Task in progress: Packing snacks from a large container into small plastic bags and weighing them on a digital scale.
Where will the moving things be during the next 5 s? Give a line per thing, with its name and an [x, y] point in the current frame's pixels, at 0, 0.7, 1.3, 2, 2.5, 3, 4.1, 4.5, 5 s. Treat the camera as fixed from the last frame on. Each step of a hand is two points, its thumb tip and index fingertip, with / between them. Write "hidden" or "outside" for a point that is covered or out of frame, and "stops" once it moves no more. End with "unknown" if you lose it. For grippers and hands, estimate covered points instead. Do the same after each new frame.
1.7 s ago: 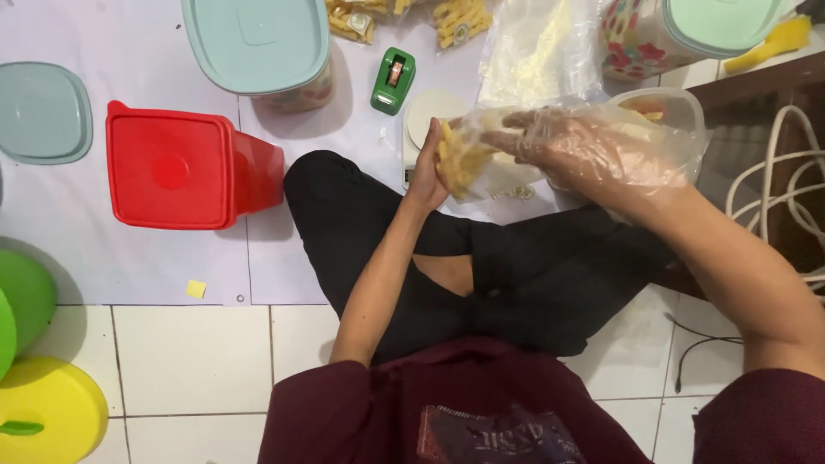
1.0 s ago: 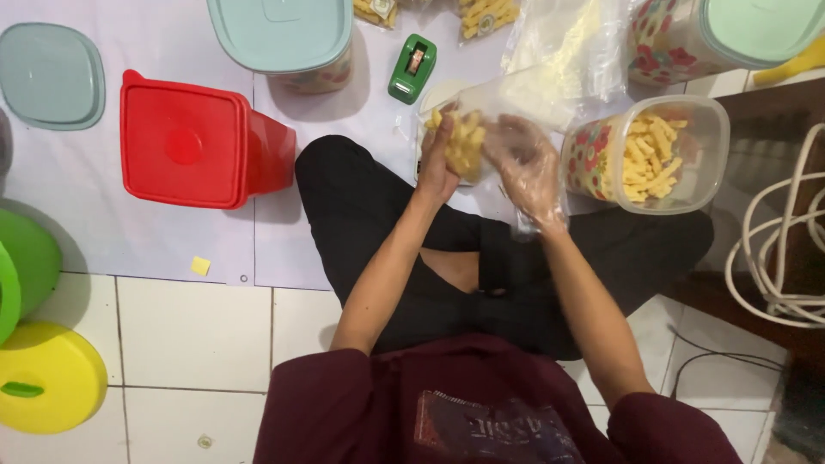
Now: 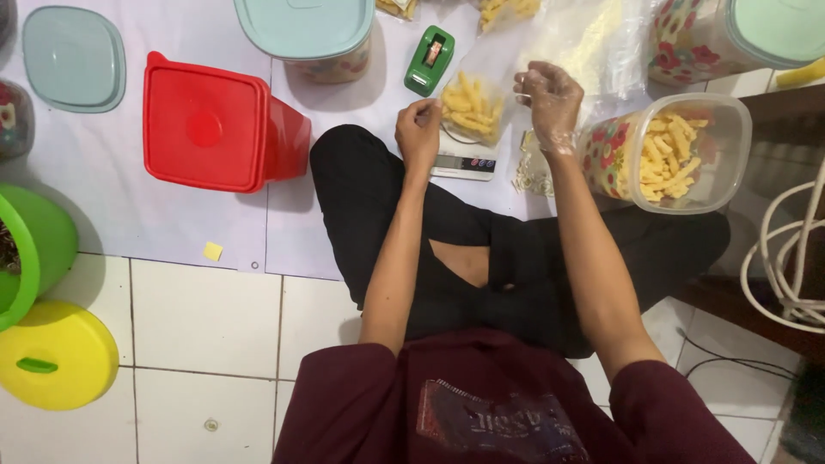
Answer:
clear plastic bag of yellow snack sticks: [472, 106] [472, 106] [472, 106] [485, 107] [472, 126] [482, 133] [473, 101] stops
small handful of yellow snack sticks: hidden hidden hidden hidden [660, 142] [640, 124] hidden hidden hidden
left hand: [438, 107]/[436, 107] [419, 101]/[418, 100] [421, 107]/[423, 108] [429, 107]/[476, 96] [435, 104]/[470, 111] [445, 107]/[481, 115] [426, 110]/[435, 106] [402, 112]/[415, 105] [400, 113]/[416, 110]
right hand: [528, 74]/[531, 63] [564, 74]/[563, 72] [551, 60]/[570, 21] [512, 123]/[527, 116] [648, 153]/[656, 142] [626, 149]/[641, 135] [520, 85]/[523, 63] [546, 72]/[554, 64] [543, 88]/[543, 78]

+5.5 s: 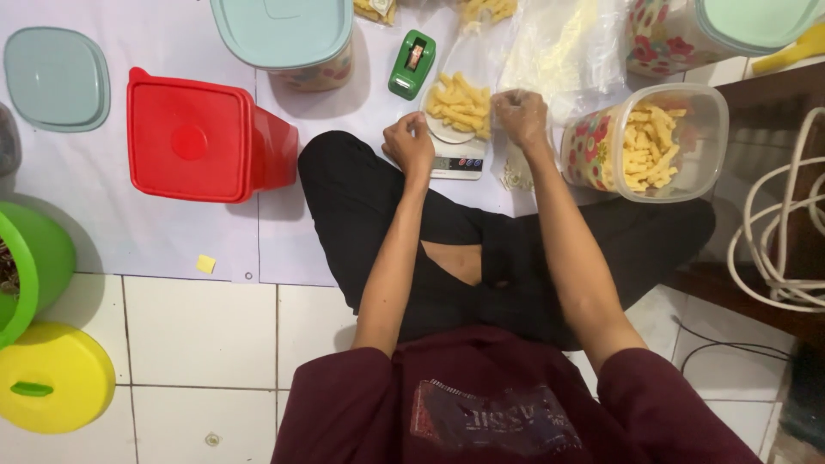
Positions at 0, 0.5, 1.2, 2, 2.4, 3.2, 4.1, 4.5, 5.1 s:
clear plastic bag of yellow snack sticks: [459, 103] [457, 108] [433, 120] [450, 127] [464, 135] [462, 124] [484, 139] [482, 138] [502, 158]
small round-logo paper label: hidden hidden hidden hidden [531, 117] [458, 127] [476, 154] hidden hidden
left hand: [425, 117]/[421, 116] [408, 109]/[423, 80] [389, 103]/[418, 89] [409, 103]/[436, 96] [428, 103]/[459, 101] [444, 117]/[452, 87] [461, 125]/[458, 120] [451, 108]/[467, 126] [477, 129]/[496, 130]
right hand: [497, 100]/[499, 99] [504, 120]/[505, 117] [542, 189]/[538, 173] [572, 125]/[580, 113] [542, 114]/[543, 92] [529, 133]/[551, 95] [542, 120]/[553, 114] [553, 116]/[559, 110] [566, 130]/[558, 113]

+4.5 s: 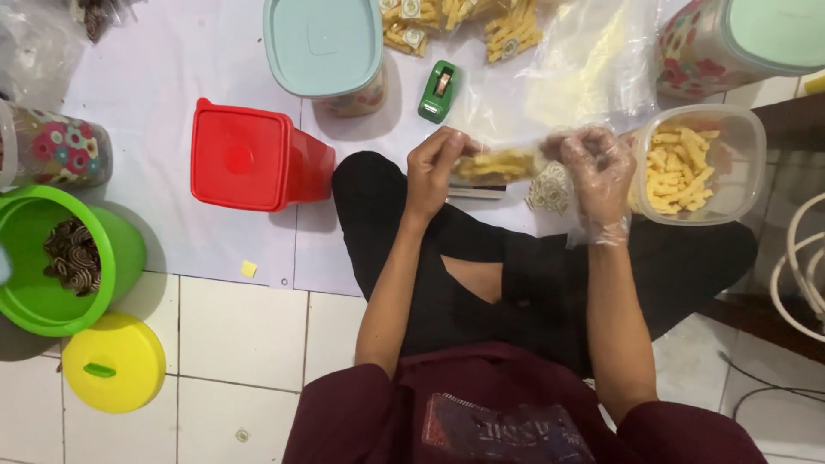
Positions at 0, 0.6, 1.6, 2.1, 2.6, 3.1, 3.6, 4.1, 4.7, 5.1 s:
clear plastic bag of yellow snack sticks: [498, 162] [513, 180] [535, 188] [530, 196] [522, 190] [515, 188] [507, 183] [493, 202] [505, 195] [507, 189]
left hand: [463, 135]/[481, 151] [483, 152]/[502, 154] [500, 179]/[510, 135] [474, 182]/[506, 168] [497, 175]/[509, 147] [505, 169]/[514, 150] [509, 176]/[500, 136] [505, 169]/[496, 129] [505, 164]/[488, 121] [501, 166]/[495, 134]
right hand: [565, 141]/[572, 136] [575, 154]/[567, 138] [587, 181]/[597, 151] [586, 184]/[592, 167] [573, 167]/[592, 161] [554, 160]/[559, 151] [539, 163]/[545, 165] [548, 155]/[537, 167] [557, 155]/[534, 162] [551, 169]/[530, 175]

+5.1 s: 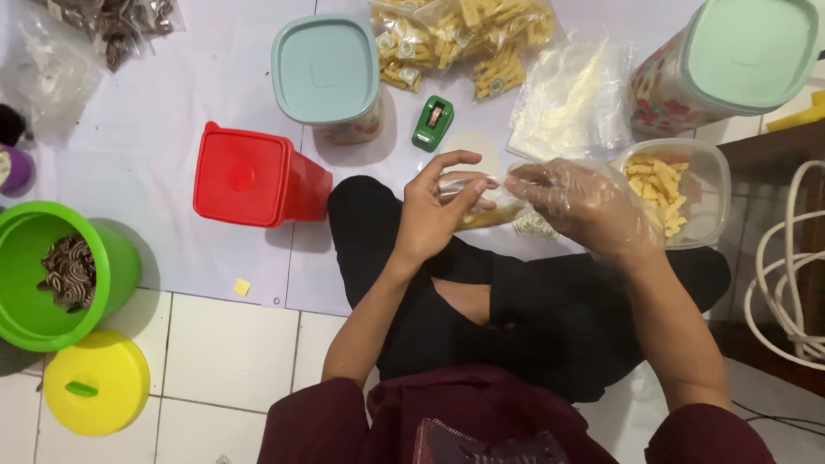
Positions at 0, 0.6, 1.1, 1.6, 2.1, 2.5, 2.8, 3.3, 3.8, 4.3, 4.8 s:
clear plastic bag of yellow snack sticks: [490, 206] [492, 200] [500, 198] [495, 222] [484, 226] [482, 238] [479, 245] [470, 244] [468, 239] [497, 212] [501, 217]
small round-logo paper label: hidden hidden hidden [483, 239] [481, 239] [472, 252] [472, 251] [466, 250] [467, 244] [496, 214] [498, 219]
left hand: [485, 185]/[480, 157] [484, 192]/[485, 169] [478, 185]/[480, 170] [486, 194]/[490, 182] [485, 185]/[480, 196] [485, 213]/[482, 218] [477, 207]/[470, 213] [469, 214]/[467, 203] [460, 212]/[463, 198] [419, 141]/[416, 135] [427, 137]/[426, 144]
right hand: [530, 189]/[511, 193] [518, 197]/[524, 181] [541, 184]/[543, 169] [516, 176]/[521, 171] [507, 194]/[501, 186] [505, 220]/[511, 202] [509, 212]/[511, 202] [507, 223]/[494, 215] [490, 213]/[492, 206] [530, 193]/[528, 184] [532, 198]/[530, 189]

